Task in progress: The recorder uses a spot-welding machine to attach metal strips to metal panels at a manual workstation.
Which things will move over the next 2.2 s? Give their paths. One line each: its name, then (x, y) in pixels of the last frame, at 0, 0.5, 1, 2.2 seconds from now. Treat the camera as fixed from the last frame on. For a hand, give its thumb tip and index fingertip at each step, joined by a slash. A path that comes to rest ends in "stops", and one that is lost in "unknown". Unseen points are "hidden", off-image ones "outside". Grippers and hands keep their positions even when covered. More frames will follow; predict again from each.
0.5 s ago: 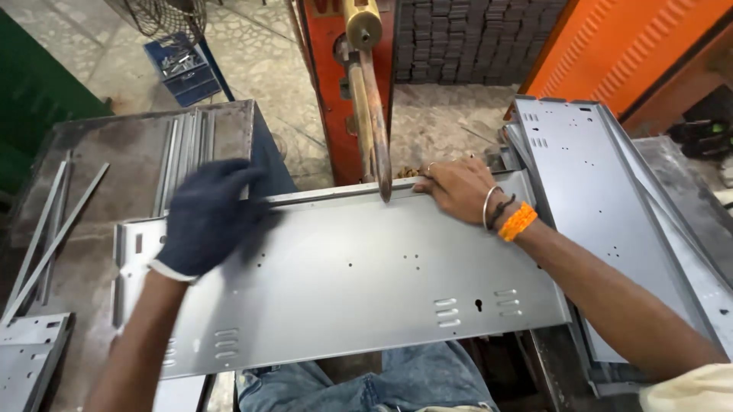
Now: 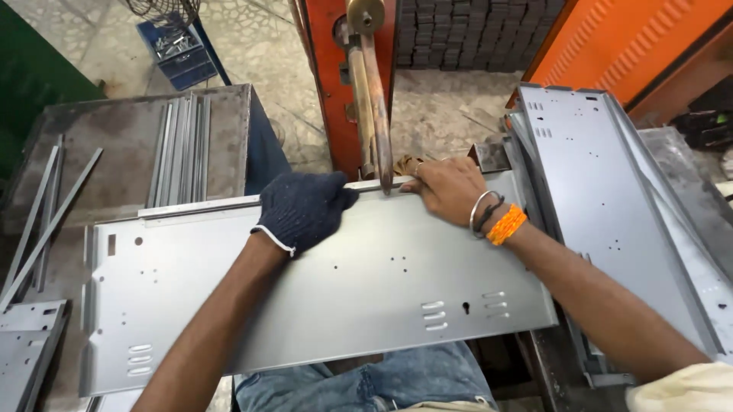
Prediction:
grey vented metal panel with edge strip: (317, 282) (282, 289) (251, 300) (313, 355)
left hand: (353, 197)/(338, 198) (317, 202)/(293, 206) (281, 212)/(259, 215) (360, 298)/(335, 283)
right hand: (406, 183)/(426, 185) (417, 180)/(419, 165) (423, 188)/(420, 183) (419, 280)/(426, 256)

